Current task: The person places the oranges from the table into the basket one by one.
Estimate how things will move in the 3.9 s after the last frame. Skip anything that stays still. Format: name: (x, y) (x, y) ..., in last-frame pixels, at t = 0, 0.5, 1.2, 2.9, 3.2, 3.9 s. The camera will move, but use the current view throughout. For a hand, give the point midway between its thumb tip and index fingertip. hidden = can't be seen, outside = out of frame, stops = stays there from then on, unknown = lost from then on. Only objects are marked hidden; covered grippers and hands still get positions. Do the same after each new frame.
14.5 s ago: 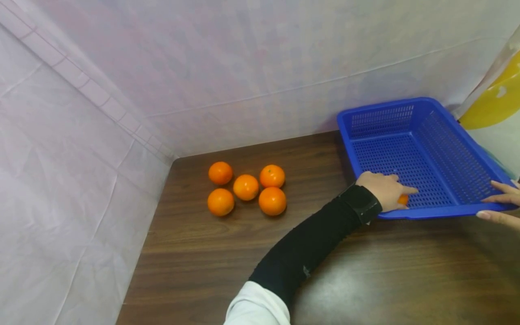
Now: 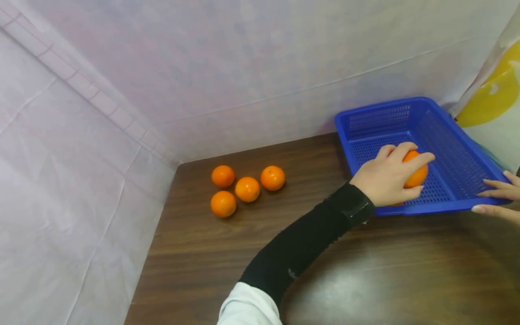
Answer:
orange: (411, 169) (424, 172) (431, 164) (431, 183) (432, 186) (429, 192)
left hand: (424, 172) (435, 174) (443, 168) (443, 187) (442, 189) (440, 195)

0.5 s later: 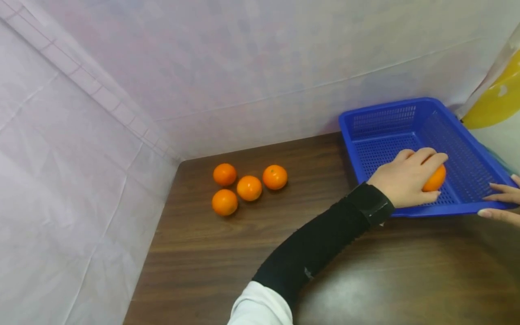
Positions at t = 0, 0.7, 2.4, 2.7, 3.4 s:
orange: (429, 174) (437, 167) (436, 186) (437, 188) (434, 194)
left hand: (441, 176) (449, 171) (448, 190) (448, 192) (444, 197)
right hand: (480, 216) (477, 202) (471, 206) unknown

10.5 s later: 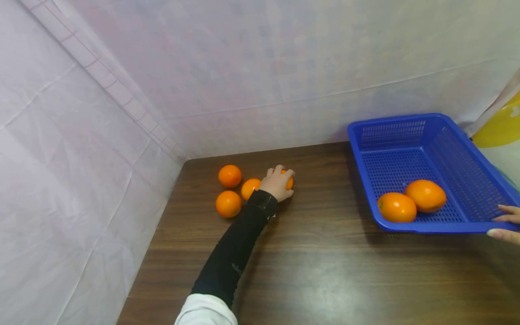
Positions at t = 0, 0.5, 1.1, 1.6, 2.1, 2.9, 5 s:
orange: (283, 181) (283, 182) (289, 179) (296, 179) (311, 174) (324, 171) (364, 161)
left hand: (291, 182) (292, 183) (298, 182) (306, 181) (321, 177) (335, 174) (375, 166)

